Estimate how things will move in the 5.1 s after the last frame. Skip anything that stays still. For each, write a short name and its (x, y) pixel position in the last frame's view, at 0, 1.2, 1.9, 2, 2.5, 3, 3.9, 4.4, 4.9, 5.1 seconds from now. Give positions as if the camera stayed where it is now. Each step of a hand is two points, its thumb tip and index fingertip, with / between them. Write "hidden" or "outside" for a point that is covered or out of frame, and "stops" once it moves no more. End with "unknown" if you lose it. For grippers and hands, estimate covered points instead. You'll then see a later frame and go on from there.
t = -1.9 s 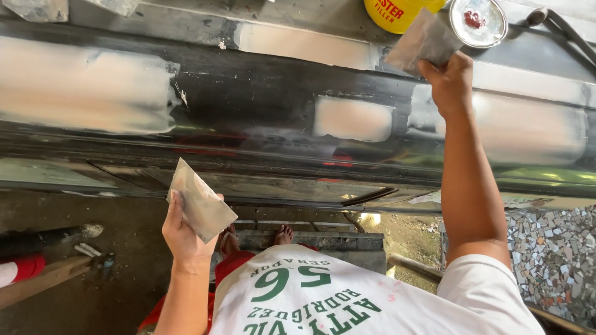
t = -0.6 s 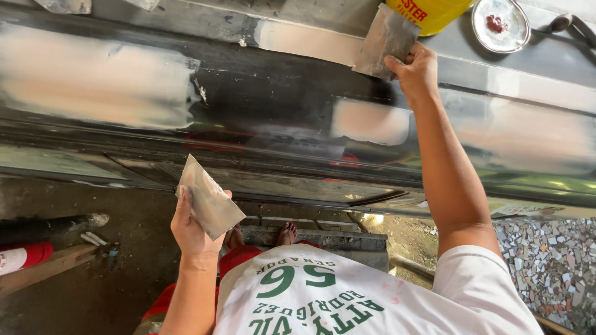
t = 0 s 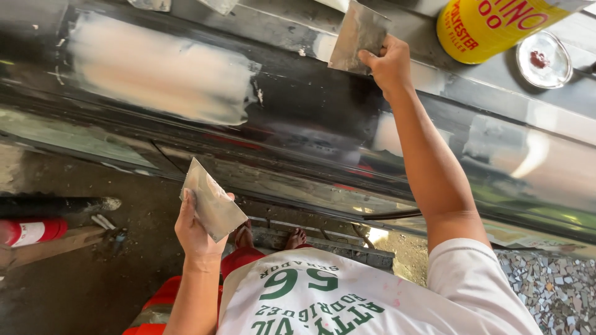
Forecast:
metal putty spreader (larger): (211, 201) (179, 158) (154, 172) (160, 168) (185, 115) (188, 147) (180, 178) (223, 152) (218, 166) (227, 190)
metal putty spreader (smaller): (359, 39) (344, 87) (325, 30) (317, 40) (283, 126) (316, 99) (323, 47) (255, 170) (485, 72) (472, 72)
left hand: (185, 190)/(203, 181) (149, 140)/(163, 147) (119, 160)/(150, 148) (132, 157)/(156, 147) (158, 95)/(170, 103) (181, 119)/(190, 127) (163, 161)/(170, 162) (204, 131)/(212, 140) (196, 149)/(212, 145) (204, 173)/(221, 171)
right hand: (360, 53)/(361, 42) (351, 101)/(339, 71) (348, 51)/(324, 24) (330, 61)/(316, 42) (288, 147)/(279, 129) (329, 111)/(329, 84) (344, 58)/(324, 37) (278, 173)/(246, 143) (481, 84)/(481, 72) (477, 81)/(469, 68)

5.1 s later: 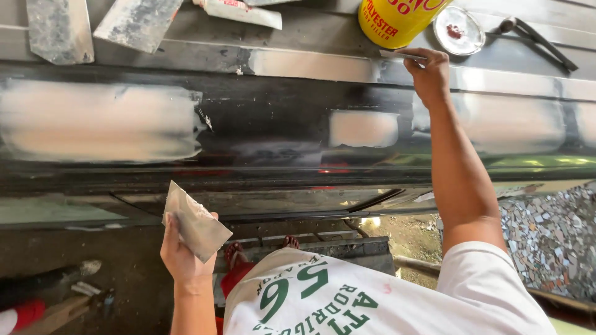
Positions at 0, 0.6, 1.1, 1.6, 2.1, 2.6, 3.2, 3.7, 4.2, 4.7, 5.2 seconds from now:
metal putty spreader (larger): (197, 222) (220, 229) (201, 238) (176, 250) (222, 227) (257, 206) (235, 190) (256, 240) (196, 238) (127, 250) (124, 251)
metal putty spreader (smaller): (400, 56) (391, 68) (339, 59) (291, 51) (276, 97) (285, 175) (272, 168) (270, 208) (230, 228) (215, 156) (212, 127)
left hand: (168, 212)/(186, 206) (192, 224)/(205, 210) (173, 236)/(182, 222) (145, 251)/(159, 235) (205, 204)/(217, 213) (239, 179)/(240, 193) (248, 203)/(222, 172) (234, 221)/(245, 210) (172, 234)/(193, 215) (89, 241)/(108, 239) (85, 244)/(106, 236)
right hand: (407, 63)/(396, 53) (392, 74)/(386, 68) (344, 63)/(335, 59) (296, 56)/(286, 53) (282, 94)/(272, 75) (290, 177)/(275, 147) (273, 162)/(274, 153) (276, 217)/(269, 209) (235, 245)/(220, 239) (240, 172)/(218, 158) (236, 133)/(212, 126)

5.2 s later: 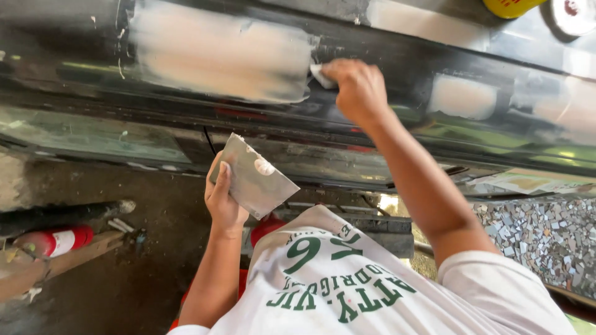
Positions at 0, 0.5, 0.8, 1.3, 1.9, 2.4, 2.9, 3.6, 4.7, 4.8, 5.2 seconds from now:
metal putty spreader (larger): (255, 177) (282, 165) (271, 165) (250, 178) (273, 175) (334, 186) (404, 198) (437, 197) (476, 210) (458, 218) (469, 201)
metal putty spreader (smaller): (323, 75) (329, 178) (369, 34) (352, 16) (335, 119) (373, 183) (432, 187) (529, 216) (532, 218) (559, 209) (517, 212)
left hand: (225, 165)/(241, 161) (260, 145)/(267, 134) (242, 150)/(255, 136) (221, 166)/(231, 153) (251, 158)/(262, 148) (356, 187)/(369, 157) (417, 197)/(415, 180) (435, 184)/(426, 172) (487, 186)/(479, 192) (469, 196)/(457, 199) (477, 176)/(474, 183)
right hand: (346, 84)/(322, 74) (335, 181)/(318, 165) (394, 50)/(371, 28) (378, 22)/(354, 14) (369, 124)/(341, 116) (388, 177)/(380, 175) (440, 183)/(436, 176) (519, 225)/(536, 219) (566, 202)/(553, 173) (588, 200)/(574, 170) (540, 207)/(526, 177)

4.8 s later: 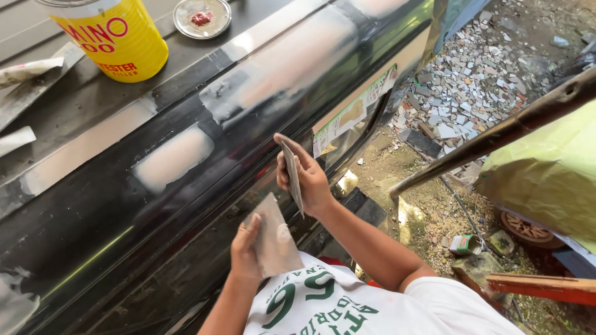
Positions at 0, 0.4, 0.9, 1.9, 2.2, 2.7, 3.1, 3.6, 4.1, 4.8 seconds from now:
metal putty spreader (larger): (273, 236) (253, 226) (231, 228) (360, 159) (329, 153) (352, 134) (354, 134) (359, 133) (363, 133) (372, 117)
metal putty spreader (smaller): (293, 179) (270, 212) (291, 214) (422, 95) (471, 61) (461, 45) outside outside outside outside
left hand: (258, 216)/(260, 221) (229, 209)/(248, 206) (213, 226)/(211, 217) (357, 162)/(356, 158) (322, 142)/(325, 143) (345, 125)/(348, 139) (346, 123)/(338, 133) (349, 125)/(356, 137) (353, 123)/(352, 133) (365, 106)/(350, 116)
right hand: (292, 161)/(275, 140) (270, 200)/(258, 175) (294, 209)/(293, 202) (427, 106)/(428, 102) (469, 67)/(468, 54) (459, 48)/(456, 41) outside outside outside outside

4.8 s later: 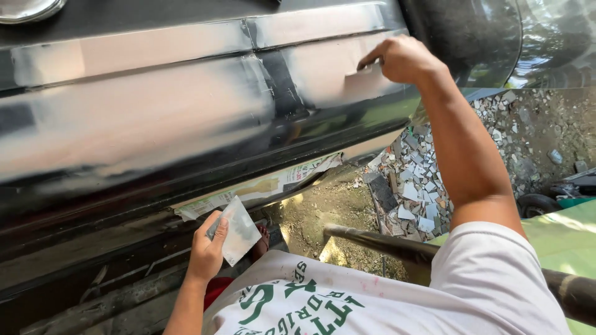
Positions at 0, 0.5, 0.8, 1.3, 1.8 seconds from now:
metal putty spreader (larger): (236, 231) (304, 192) (298, 197) (235, 219) (228, 227)
metal putty spreader (smaller): (365, 73) (341, 203) (332, 194) (366, 48) (368, 70)
left hand: (223, 221)/(218, 210) (291, 180)/(299, 158) (280, 184)/(287, 161) (196, 220)/(199, 191) (189, 225)/(192, 201)
right hand: (395, 58)/(361, 67) (346, 230)/(331, 208) (333, 211)/(321, 190) (385, 52)/(358, 44) (404, 64)/(365, 64)

